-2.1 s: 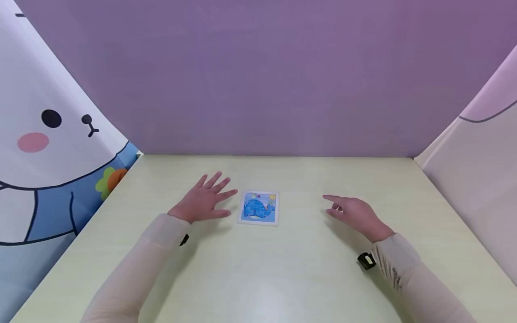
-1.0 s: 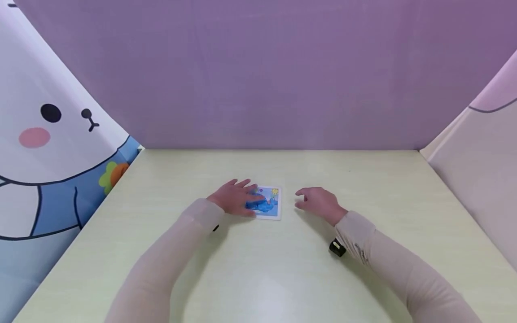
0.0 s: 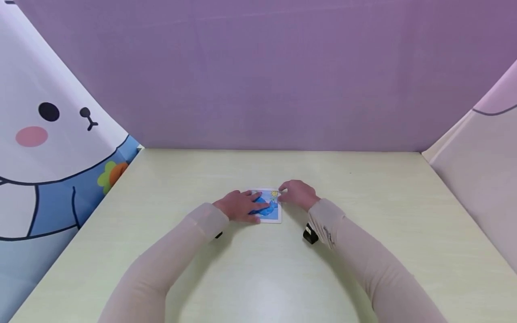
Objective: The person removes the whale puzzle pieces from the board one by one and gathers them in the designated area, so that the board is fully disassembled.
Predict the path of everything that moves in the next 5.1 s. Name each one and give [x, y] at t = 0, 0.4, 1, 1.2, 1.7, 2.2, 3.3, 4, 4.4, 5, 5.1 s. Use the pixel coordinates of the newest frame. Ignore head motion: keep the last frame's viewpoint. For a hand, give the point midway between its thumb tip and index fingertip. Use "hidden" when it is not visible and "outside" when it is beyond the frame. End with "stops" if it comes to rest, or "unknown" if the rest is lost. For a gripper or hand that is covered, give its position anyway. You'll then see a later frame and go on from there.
puzzle piece with yellow sun: [274, 195] [274, 195] [274, 195] [273, 196] [274, 195] [274, 195] [271, 197] [282, 198] [295, 198] [321, 199] [325, 199]
right hand: [277, 196] [274, 198] [274, 198] [274, 200] [274, 198] [274, 196] [271, 196] [283, 193] [297, 193] [324, 194] [328, 194]

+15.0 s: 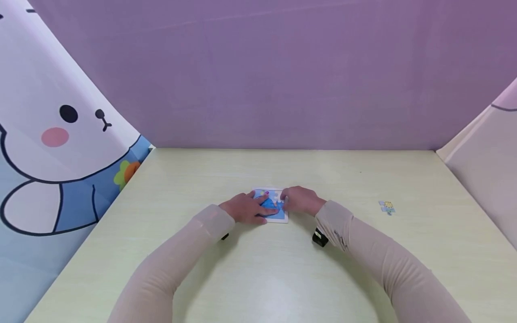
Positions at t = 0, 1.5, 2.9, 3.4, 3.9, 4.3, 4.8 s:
blue puzzle piece with whale tail: [280, 205] [281, 204] [296, 202] [312, 206] [326, 209] [342, 212] [365, 215]
right hand: [281, 205] [280, 203] [299, 200] [315, 204] [330, 207] [346, 210] [370, 213]

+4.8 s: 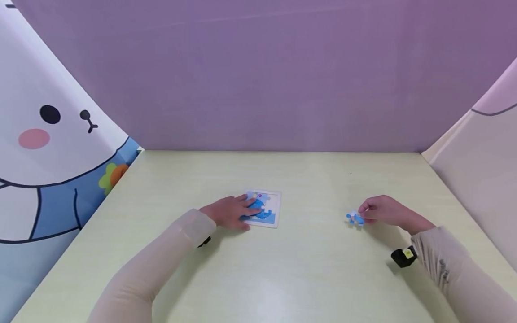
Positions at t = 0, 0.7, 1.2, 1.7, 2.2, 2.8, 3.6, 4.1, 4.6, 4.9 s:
blue puzzle piece with whale tail: [355, 219] [375, 223] [381, 223] [383, 224] [382, 225] stops
right hand: [360, 216] [381, 220] [385, 220] [384, 219] [385, 221] [386, 221] [375, 215] [352, 216] [329, 214] [317, 213]

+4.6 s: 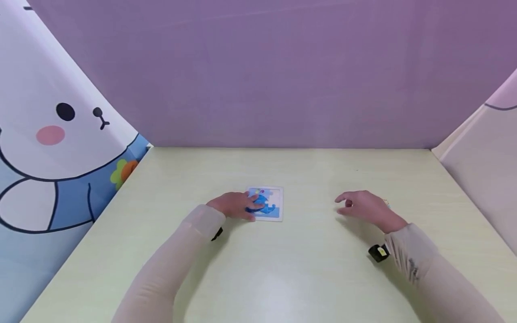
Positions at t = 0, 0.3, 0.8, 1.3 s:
right hand: [335, 208] [323, 208] [310, 207] [295, 207]

